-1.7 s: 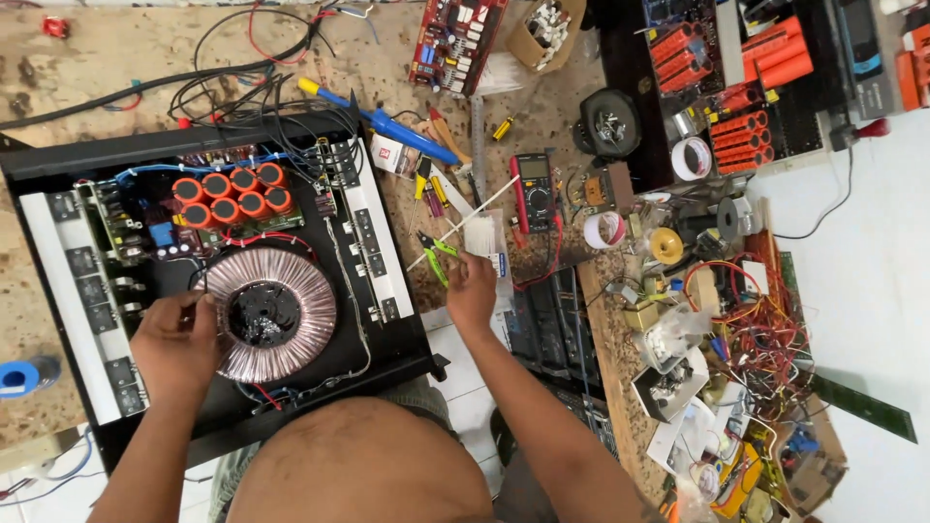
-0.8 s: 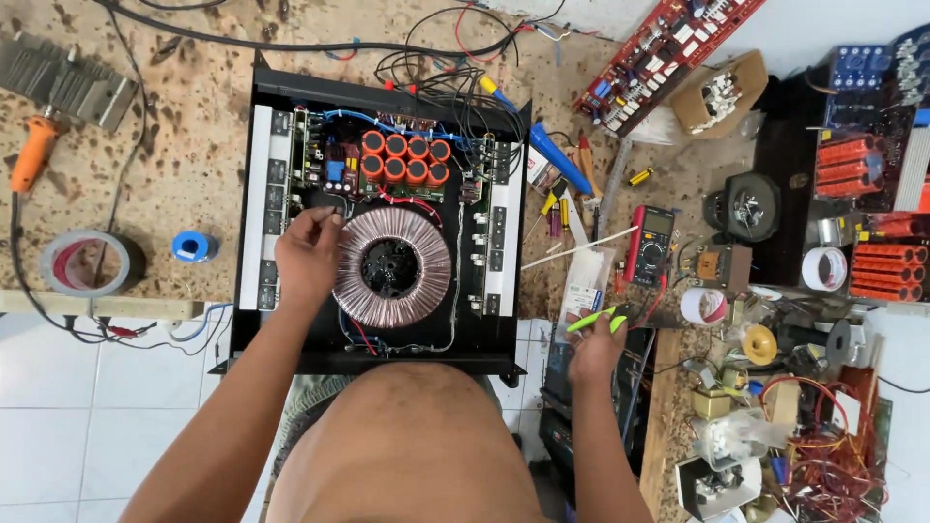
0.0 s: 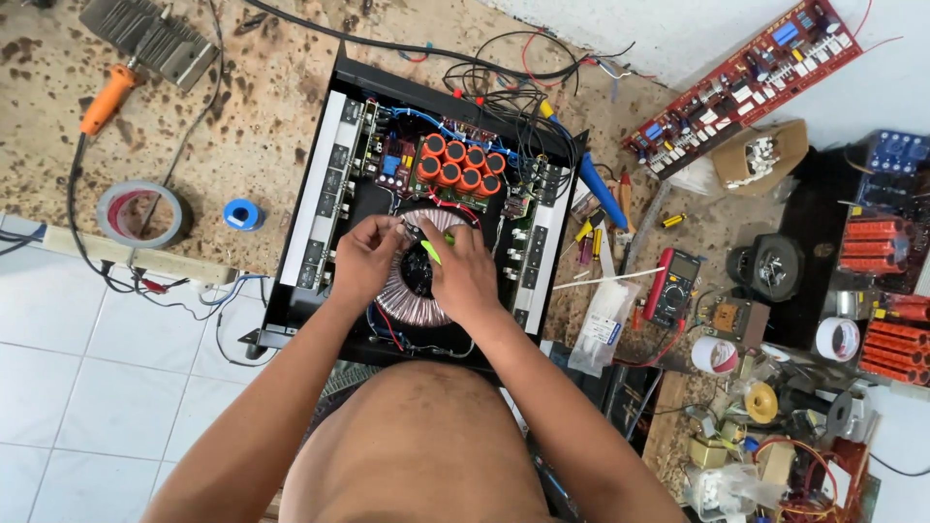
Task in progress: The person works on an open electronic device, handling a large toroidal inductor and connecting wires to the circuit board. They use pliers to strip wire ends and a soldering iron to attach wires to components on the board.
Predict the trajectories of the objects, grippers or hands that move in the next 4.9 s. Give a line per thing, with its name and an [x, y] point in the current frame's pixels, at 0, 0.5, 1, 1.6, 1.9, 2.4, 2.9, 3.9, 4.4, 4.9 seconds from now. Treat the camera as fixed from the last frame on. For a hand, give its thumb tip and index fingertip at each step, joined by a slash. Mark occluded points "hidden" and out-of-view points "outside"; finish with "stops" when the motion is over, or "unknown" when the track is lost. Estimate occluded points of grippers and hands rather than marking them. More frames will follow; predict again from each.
green-handled cutting pliers: [426, 245] [427, 248] [427, 245] [431, 245] [430, 237] [430, 235] [447, 241] [547, 297] stops
thin black wire: [395, 214] [395, 215] [395, 217] [400, 215] [400, 215] [404, 210] [413, 218] hidden hidden [434, 219]
left hand: [404, 229]/[406, 223] [403, 229]/[408, 225] [406, 234]/[408, 231] [410, 229]/[412, 224] [405, 219]/[413, 221] [409, 209]/[413, 222] [436, 230]/[413, 236] [432, 217]/[438, 218] [435, 229]/[436, 226] [429, 227]/[427, 219]
right hand: [436, 260]/[422, 222] [432, 260]/[422, 222] [435, 256]/[419, 223] [439, 253]/[426, 219] [436, 242]/[427, 203] [433, 245]/[418, 199] [441, 248]/[432, 209] [557, 298]/[580, 286] [700, 284]/[694, 282] [702, 273]/[709, 276]

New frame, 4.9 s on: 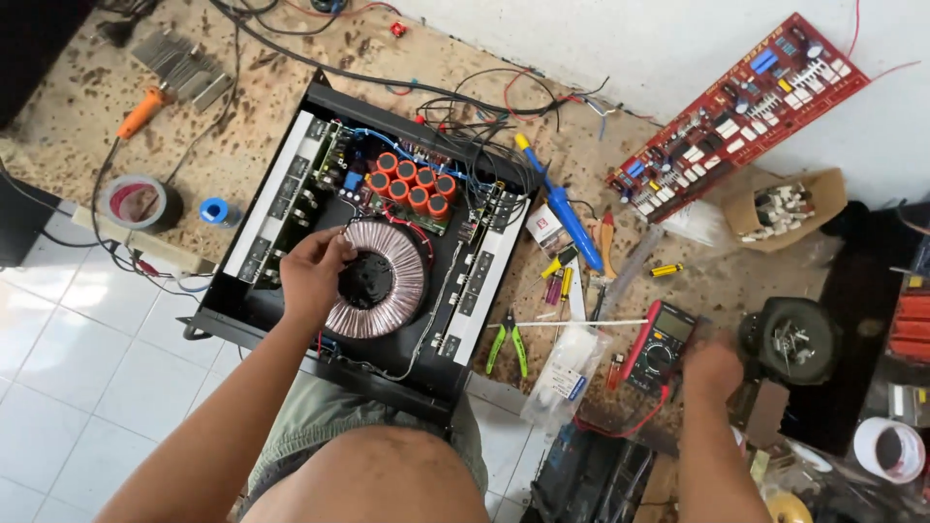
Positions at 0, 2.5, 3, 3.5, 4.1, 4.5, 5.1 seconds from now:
thin black wire: [349, 231] hidden [427, 312] [336, 261] [345, 257] [349, 247] [350, 249]
small metal spade terminal: hidden hidden hidden [352, 266] [360, 256] [365, 248] [365, 246]

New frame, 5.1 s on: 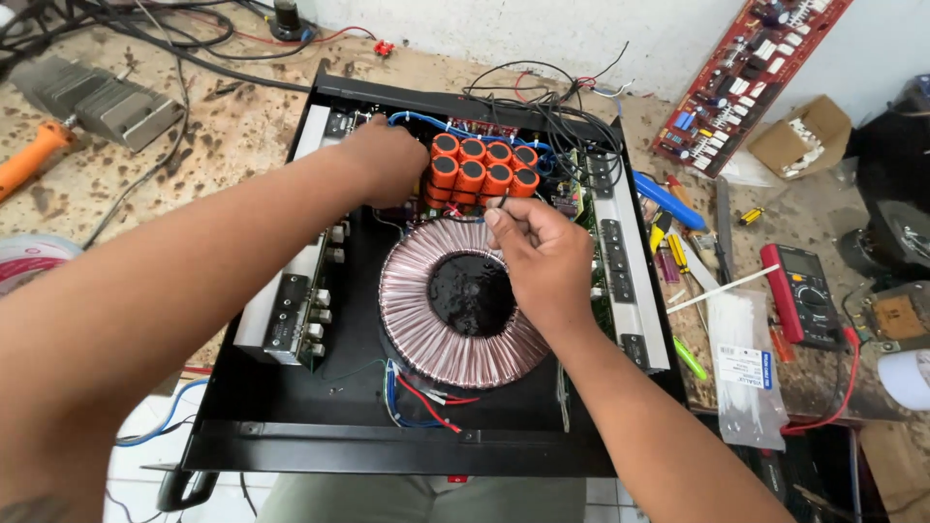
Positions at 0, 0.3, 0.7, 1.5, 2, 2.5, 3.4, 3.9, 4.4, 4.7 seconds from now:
green-handled cutting pliers: [689, 357] [689, 357] [689, 357] [689, 357] [689, 357] [689, 357] [689, 357] [671, 335] [690, 333] [757, 371]
thin black wire: [468, 218] [487, 209] [465, 194] [459, 206] [462, 227] [462, 227] [452, 213] [449, 218] [446, 224] [445, 227]
small metal spade terminal: [494, 203] [489, 196] [481, 185] [484, 202] [475, 221] [472, 223] [464, 212] [460, 217] [457, 222] [454, 225]
left hand: [408, 180]/[411, 161] [491, 196]/[497, 194] [457, 193]/[470, 191] [450, 209]/[466, 196] [463, 231]/[468, 217] [460, 233]/[463, 221] [453, 213]/[456, 209] unknown
right hand: [494, 211]/[488, 205] [491, 211]/[486, 206] [515, 211]/[494, 193] [507, 210]/[502, 196] [485, 212]/[485, 204] [487, 212]/[486, 207] [848, 161]/[823, 150] [644, 331]/[652, 314] [655, 336]/[690, 316] [774, 360]/[760, 339]

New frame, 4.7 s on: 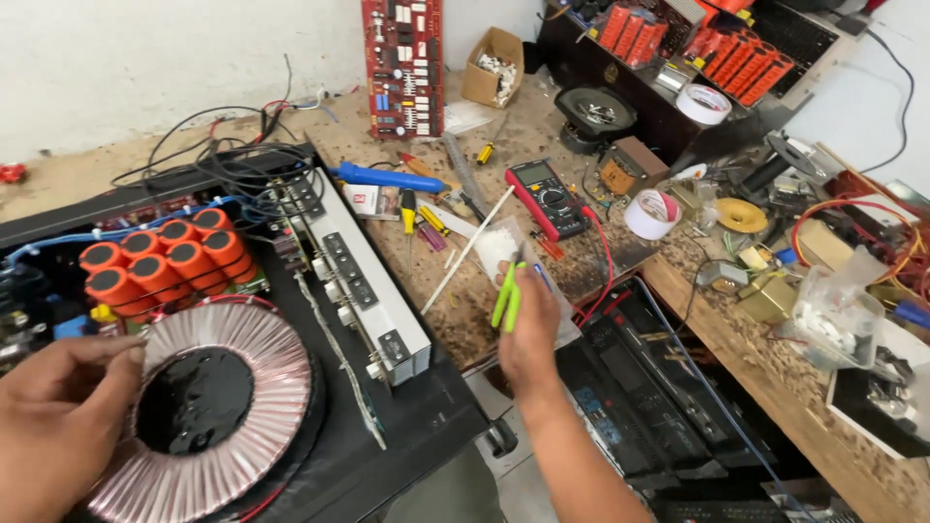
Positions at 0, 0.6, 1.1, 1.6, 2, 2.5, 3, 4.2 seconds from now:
green-handled cutting pliers: [510, 292] [300, 270] [95, 359] [68, 374] [83, 375] [56, 381] [77, 376] [50, 374]
thin black wire: [137, 344] [68, 350] [71, 337] [71, 349] [69, 360] [68, 358] [63, 361] [66, 351]
small metal spade terminal: [150, 336] [95, 319] [84, 316] [82, 326] [80, 340] [81, 340] [78, 345] [80, 333]
left hand: [134, 348]/[139, 340] [81, 340]/[101, 339] [73, 343]/[82, 326] [66, 354]/[83, 336] [69, 364]/[83, 353] [68, 360]/[81, 351] [67, 363]/[75, 359] [64, 351]/[63, 353]
right hand: [521, 273]/[510, 261] [315, 267]/[312, 221] [164, 331]/[92, 311] [144, 337]/[55, 319] [150, 341]/[79, 328] [138, 346]/[53, 335] [159, 334]/[73, 334] [131, 364]/[55, 331]

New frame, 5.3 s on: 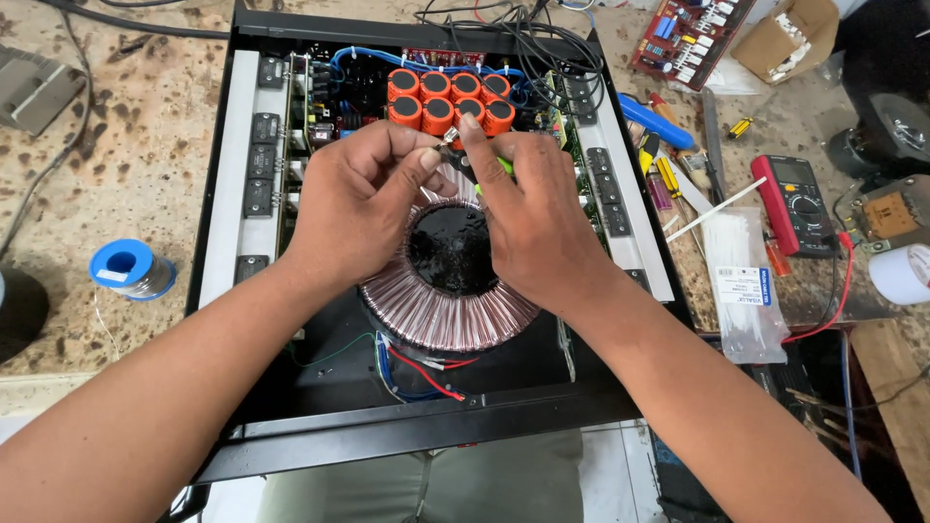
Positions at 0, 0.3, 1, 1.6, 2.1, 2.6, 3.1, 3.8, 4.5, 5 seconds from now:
green-handled cutting pliers: [482, 166] [483, 167] [481, 163] [486, 164] [516, 183] [513, 194] [487, 182] [482, 185] [521, 177] [524, 169]
thin black wire: [434, 151] [436, 152] [433, 157] [437, 156] [453, 182] [449, 193] [445, 166] [451, 175] [429, 183] [441, 185]
small metal spade terminal: [450, 137] [451, 139] [448, 144] [449, 142] [468, 174] [463, 189] [456, 156] [464, 162] [464, 166] [470, 178]
left hand: [436, 152]/[440, 163] [435, 155]/[442, 167] [437, 160]/[442, 170] [446, 162]/[446, 167] [465, 191]/[458, 197] [464, 198]/[444, 206] [453, 173]/[456, 174] [459, 181]/[462, 180] [444, 183]/[454, 185] [450, 197]/[458, 189]
right hand: [496, 178]/[468, 127] [495, 179]/[471, 127] [499, 174]/[458, 132] [506, 174]/[465, 124] [483, 170]/[481, 167] [473, 176]/[471, 175] [506, 182]/[476, 113] [504, 181]/[470, 128] [480, 162]/[483, 176] [482, 157]/[484, 172]

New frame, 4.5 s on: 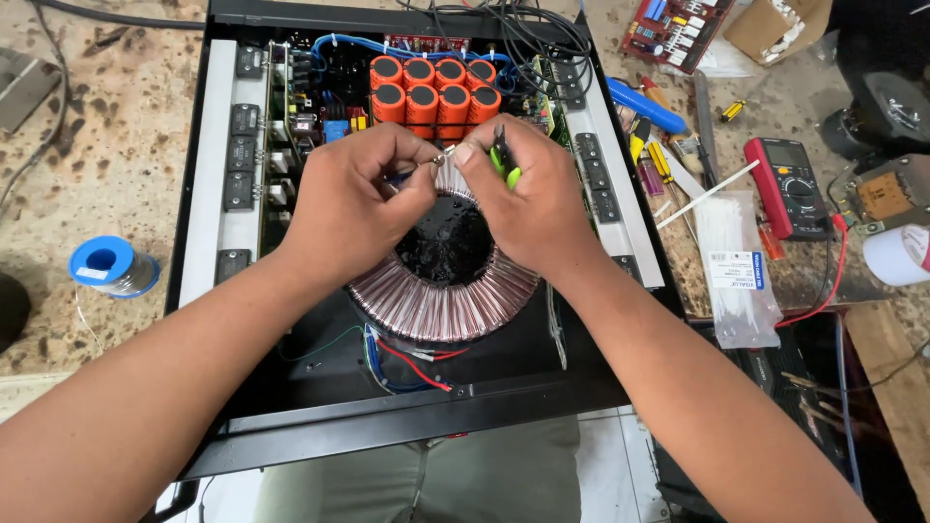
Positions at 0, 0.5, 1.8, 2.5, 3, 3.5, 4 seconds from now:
green-handled cutting pliers: [504, 163] [508, 155] hidden hidden [691, 332] hidden hidden
thin black wire: [413, 171] [425, 174] [373, 107] [314, 186] [265, 240] [253, 205] [237, 222]
small metal spade terminal: [446, 153] [453, 165] [377, 92] [275, 137] [287, 151] [300, 167] [276, 174]
left hand: [426, 171]/[437, 173] [433, 185]/[441, 177] [375, 106]/[381, 138] [272, 166]/[268, 130] [100, 345]/[136, 314] [128, 385]/[143, 365] outside
right hand: [461, 148]/[466, 163] [463, 143]/[468, 159] [594, 91]/[563, 101] [656, 235]/[659, 238] [683, 181]/[674, 174] [305, 186]/[303, 164] [304, 189]/[295, 178]

